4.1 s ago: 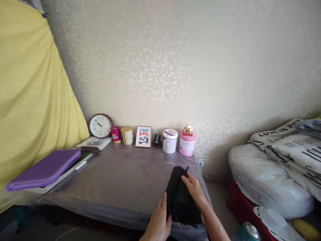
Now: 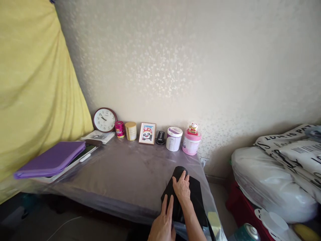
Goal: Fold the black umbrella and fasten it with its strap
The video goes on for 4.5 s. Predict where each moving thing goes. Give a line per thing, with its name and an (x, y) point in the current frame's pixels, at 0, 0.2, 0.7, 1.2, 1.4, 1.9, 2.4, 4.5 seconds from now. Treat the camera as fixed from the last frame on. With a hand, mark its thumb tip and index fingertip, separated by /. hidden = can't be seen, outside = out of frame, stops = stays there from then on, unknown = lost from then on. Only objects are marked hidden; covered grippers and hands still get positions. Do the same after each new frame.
black folding umbrella: (181, 195) (179, 196) (178, 198) (175, 181) (175, 173) (176, 172) (176, 173) (177, 186)
left hand: (168, 231)/(172, 196) (168, 237)/(167, 202) unknown
right hand: (175, 177)/(185, 172) (174, 178)/(184, 172) (176, 179)/(184, 175) (178, 165)/(186, 162) (177, 159)/(186, 157) (182, 158)/(182, 154) (180, 162)/(182, 158) (178, 173)/(179, 170)

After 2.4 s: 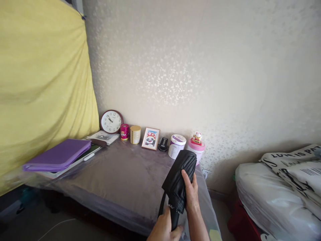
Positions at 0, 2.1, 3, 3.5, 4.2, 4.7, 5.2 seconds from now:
black folding umbrella: (179, 183) (179, 197) (178, 199) (180, 200) (175, 193) (171, 197) (171, 196)
left hand: (180, 226)/(176, 214) (183, 236)/(175, 206) (176, 240)/(168, 206) outside/(172, 207) (171, 217)/(164, 189) (162, 217)/(165, 192) (162, 217)/(168, 196)
right hand: (184, 172)/(185, 168) (180, 183)/(181, 180) (179, 184)/(179, 182) (182, 185)/(179, 185) (177, 186)/(180, 183) (174, 191)/(174, 191) (176, 197)/(175, 196)

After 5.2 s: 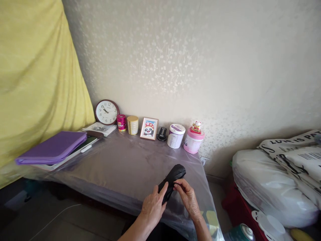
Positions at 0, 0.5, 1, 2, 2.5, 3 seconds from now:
black folding umbrella: (171, 183) (170, 184) (167, 185) (168, 185) (169, 186) (164, 183)
left hand: (162, 201)/(167, 183) (162, 203)/(164, 185) (155, 210)/(161, 186) (151, 208)/(160, 186) (151, 208)/(159, 186) (148, 193)/(144, 182)
right hand: (175, 184)/(174, 183) (166, 178)/(164, 182) (177, 168)/(175, 168) (187, 183)/(183, 180) (196, 187)/(194, 185) (197, 188)/(195, 186)

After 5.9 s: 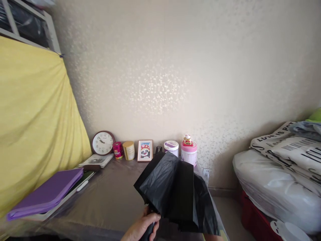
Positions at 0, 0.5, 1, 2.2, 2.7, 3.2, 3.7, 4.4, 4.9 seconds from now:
black folding umbrella: (171, 191) (171, 196) (175, 201) (182, 209) (182, 208) (182, 205) (182, 207) (184, 210) (184, 209)
left hand: (160, 215)/(158, 226) (167, 223)/(167, 213) (166, 225)/(162, 209) (164, 240)/(166, 213) outside/(171, 209) outside/(172, 208) (168, 239)/(172, 209) (169, 238)/(169, 211) (169, 237)/(169, 212)

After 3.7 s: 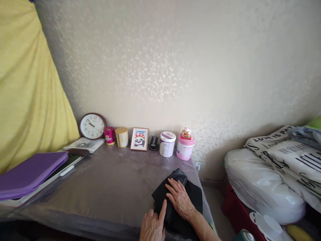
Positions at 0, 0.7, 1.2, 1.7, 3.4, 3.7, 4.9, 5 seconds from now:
left hand: (158, 229)/(165, 201) (159, 228)/(161, 202) (160, 228)/(161, 203) (160, 228)/(161, 204) (161, 229)/(168, 202) (159, 239)/(168, 202) (157, 236)/(166, 202) (158, 236)/(165, 202)
right hand: (168, 194)/(165, 185) (188, 173)/(185, 172) (198, 197)/(198, 198) (176, 181)/(176, 178) (173, 177)/(169, 178) (182, 171)/(179, 171) unknown

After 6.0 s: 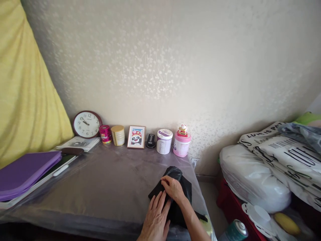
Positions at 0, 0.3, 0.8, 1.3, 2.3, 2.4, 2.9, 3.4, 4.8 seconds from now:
left hand: (163, 221)/(170, 200) (161, 218)/(167, 197) (156, 223)/(164, 195) (157, 223)/(162, 194) (157, 225)/(161, 194) (157, 225)/(161, 194) (159, 224)/(161, 197) (159, 217)/(160, 200) (152, 219)/(161, 190)
right hand: (164, 181)/(160, 180) (163, 190)/(158, 190) (171, 170)/(167, 170) (193, 181)/(191, 182) (180, 176)/(181, 174) (177, 174)/(179, 172) (168, 174)/(170, 169) (164, 180)/(160, 176) (174, 179)/(169, 176)

